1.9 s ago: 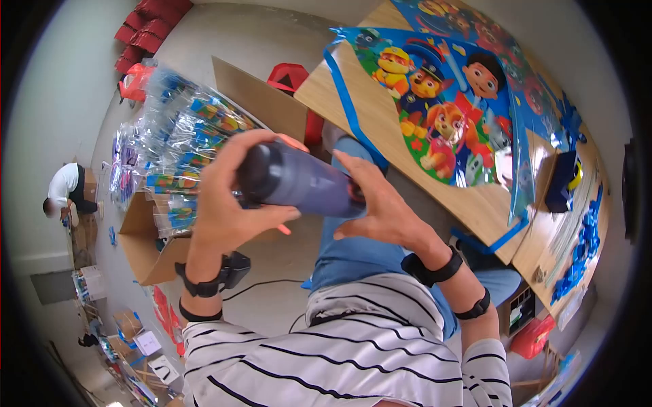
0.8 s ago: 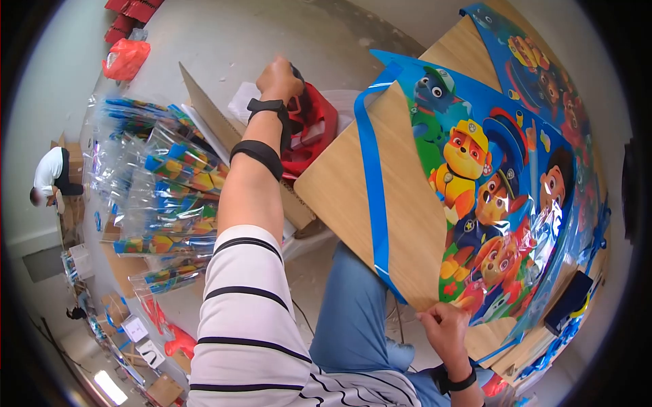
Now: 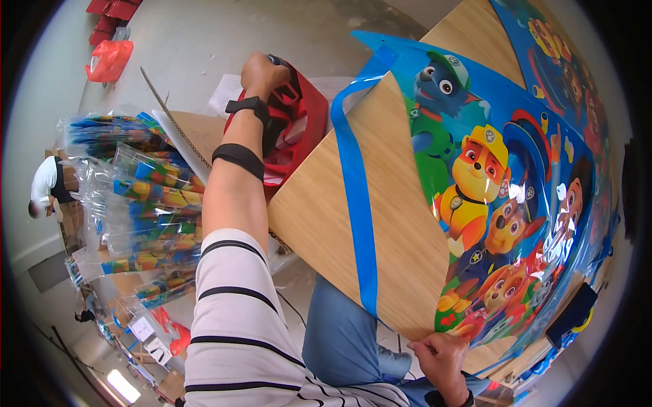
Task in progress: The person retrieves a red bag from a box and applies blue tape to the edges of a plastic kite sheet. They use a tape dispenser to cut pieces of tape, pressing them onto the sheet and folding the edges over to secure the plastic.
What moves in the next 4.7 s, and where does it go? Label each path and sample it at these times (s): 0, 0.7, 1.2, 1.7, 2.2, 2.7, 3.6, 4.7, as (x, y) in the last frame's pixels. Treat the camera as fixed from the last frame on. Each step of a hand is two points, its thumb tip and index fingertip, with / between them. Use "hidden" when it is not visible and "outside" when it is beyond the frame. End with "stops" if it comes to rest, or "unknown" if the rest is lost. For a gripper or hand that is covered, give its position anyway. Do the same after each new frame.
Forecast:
dark purple water bottle: (277, 64) (271, 75) (263, 70) (270, 66) (269, 71) (253, 71) hidden hidden
left hand: (283, 76)/(266, 68) (275, 97)/(266, 86) (258, 93)/(257, 81) (267, 78)/(256, 63) (267, 79)/(253, 69) (256, 86)/(246, 76) (277, 93)/(260, 78) (273, 85)/(268, 81)

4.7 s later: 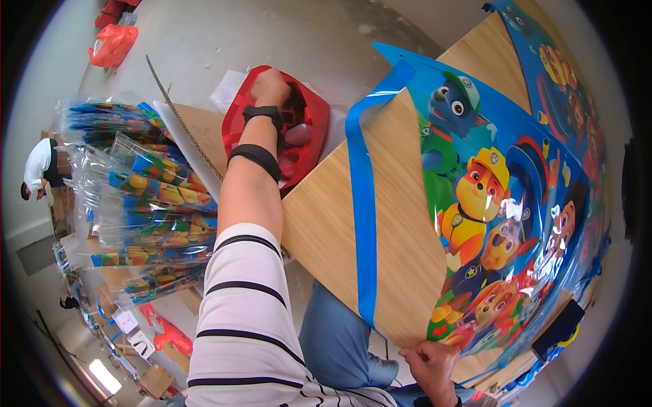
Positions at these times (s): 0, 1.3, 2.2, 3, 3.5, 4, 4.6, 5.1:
blue ribbon strip: hidden hidden hidden hidden hidden (536, 378) (520, 376) (534, 376)
left hand: (279, 86)/(275, 81) (438, 391)/(429, 389) (443, 363)/(469, 354) (463, 394)/(462, 394) (458, 390)/(458, 389) (463, 398)/(464, 396) (456, 396)/(458, 394) (455, 394)/(457, 392)
right hand: (404, 351)/(415, 357) (486, 392)/(486, 393) (499, 348)/(519, 343) (521, 382)/(523, 381) (533, 366)/(534, 364) (546, 369)/(544, 370) (533, 366)/(531, 369) (538, 371)/(538, 369)

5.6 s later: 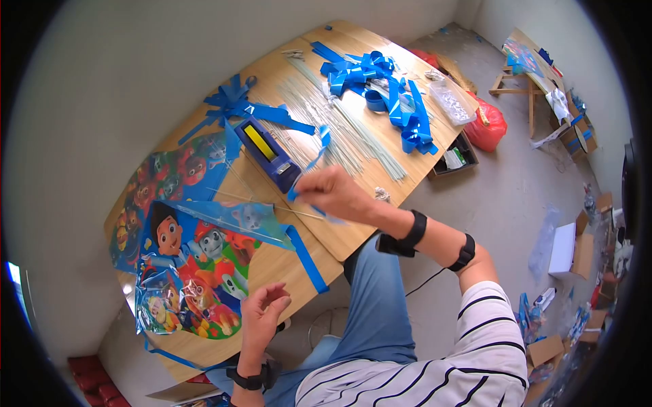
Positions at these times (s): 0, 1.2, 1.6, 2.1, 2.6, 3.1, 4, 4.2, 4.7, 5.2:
blue ribbon strip: (314, 161) (216, 166) (235, 169) stops
long blue ribbon strip: hidden hidden hidden (417, 110) (414, 98) (366, 143) (281, 346) (281, 342) (269, 326) (346, 189)
blue ribbon tail strip: hidden hidden hidden (412, 137) (401, 99) (204, 195) (191, 367) (200, 371) (195, 366) (174, 332)
bunch of blue ribbon strips: hidden hidden hidden (414, 130) (395, 99) (210, 178) (175, 363) (178, 357) (165, 349) (132, 397)
left hand: (287, 297)/(283, 288) (249, 349)/(246, 347) (259, 347)/(255, 343) (277, 334)/(275, 330) (275, 338)/(271, 334) (221, 287)/(221, 264) (178, 369)/(168, 357) (177, 363)/(170, 350) (153, 361)/(147, 349) outside/(120, 406)
right hand: (300, 202)/(300, 197) (172, 127)/(174, 121) (310, 133)/(314, 130) (426, 135)/(426, 134) (396, 105)/(396, 103) (211, 247)/(208, 238) (206, 362)/(210, 361) (207, 354)/(214, 355) (196, 320)/(200, 320) (453, 46)/(453, 46)

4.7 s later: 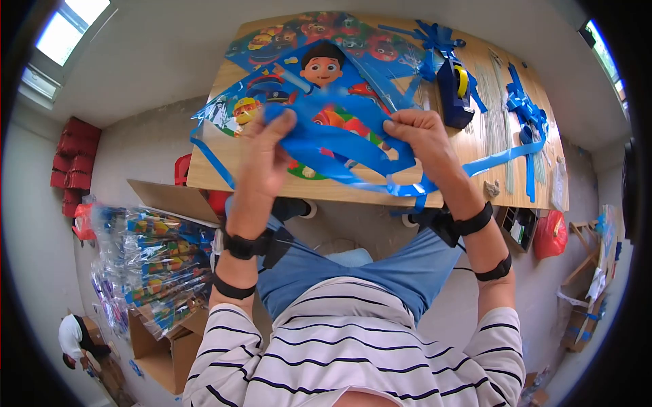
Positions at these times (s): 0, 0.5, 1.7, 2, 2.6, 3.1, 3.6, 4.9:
long blue ribbon strip: (479, 166) (476, 165) (500, 169) (485, 174) (507, 168) (493, 169) (500, 167) (525, 129)
blue ribbon tail strip: (321, 158) (234, 142) (277, 143) (280, 141) (279, 140) (282, 140) (278, 141) (330, 123)
bunch of blue ribbon strips: (311, 117) (127, 162) (239, 147) (248, 147) (248, 144) (252, 148) (250, 150) (351, 74)
left hand: (288, 114)/(283, 103) (101, 165)/(100, 162) (203, 125)/(199, 124) (213, 124)/(209, 123) (215, 123)/(212, 119) (218, 129)/(213, 126) (215, 131)/(212, 126) (326, 79)/(318, 69)
right hand: (384, 122)/(380, 127) (592, 154)/(592, 154) (455, 187)/(453, 182) (471, 210)/(469, 205) (472, 184)/(471, 182) (445, 188)/(443, 174) (447, 181)/(445, 174) (437, 92)/(434, 84)

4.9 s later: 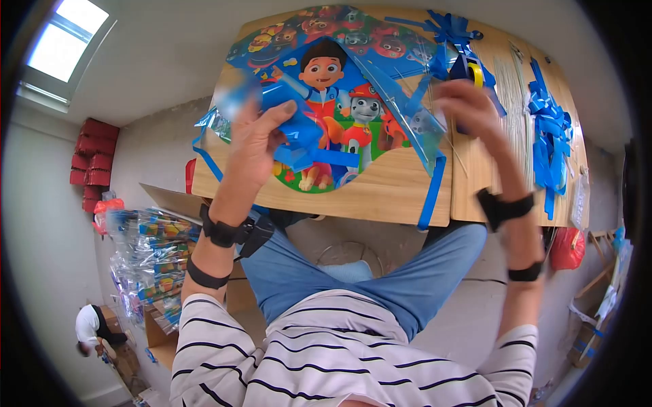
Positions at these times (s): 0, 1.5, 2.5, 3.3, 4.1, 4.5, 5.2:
blue ribbon tail strip: (301, 153) (361, 215) (322, 224) (306, 243) (314, 214) (329, 192) (307, 228)
bunch of blue ribbon strips: (285, 117) (294, 97) (264, 97) stops
left hand: (292, 103)/(286, 89) (298, 142)/(302, 125) (309, 208)/(334, 226) (317, 244)/(330, 240) (302, 208)/(306, 205) (316, 245)/(324, 230) (287, 189)/(284, 179)
right hand: (438, 103)/(437, 91) (379, 235)/(386, 247) (305, 257)/(306, 266) (295, 281)/(285, 263) (311, 227)/(307, 230) (333, 214)/(329, 219) (348, 191)/(360, 167)

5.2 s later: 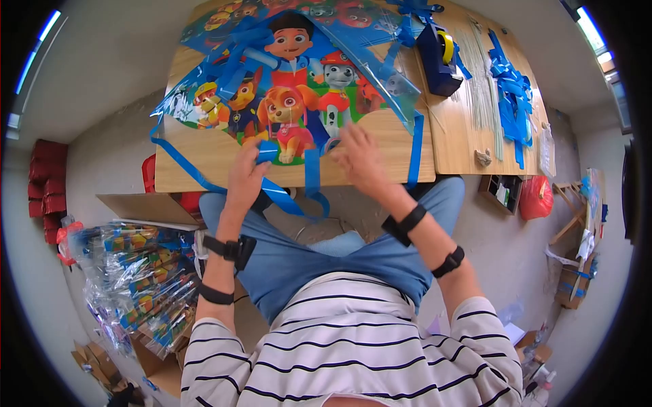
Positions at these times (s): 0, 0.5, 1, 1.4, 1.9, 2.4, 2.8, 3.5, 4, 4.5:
blue ribbon tail strip: (295, 203) (289, 164) (253, 175) (284, 184) (286, 185) (281, 182) (284, 182) (291, 182) stops
left hand: (268, 163)/(263, 153) (274, 156)/(268, 148) (257, 179)/(258, 175) (290, 198)/(291, 191) (278, 170)/(270, 158) (277, 157)/(268, 148) (280, 160)/(272, 152) (296, 181)/(290, 158) (299, 181)/(292, 157) (301, 182)/(292, 157)
right hand: (334, 156)/(343, 130) (341, 128)/(355, 99) (303, 236)/(309, 223) (285, 177)/(281, 185) (286, 191)/(284, 193) (286, 202)/(285, 205) (287, 201)/(291, 206) (291, 200)/(292, 205) stops

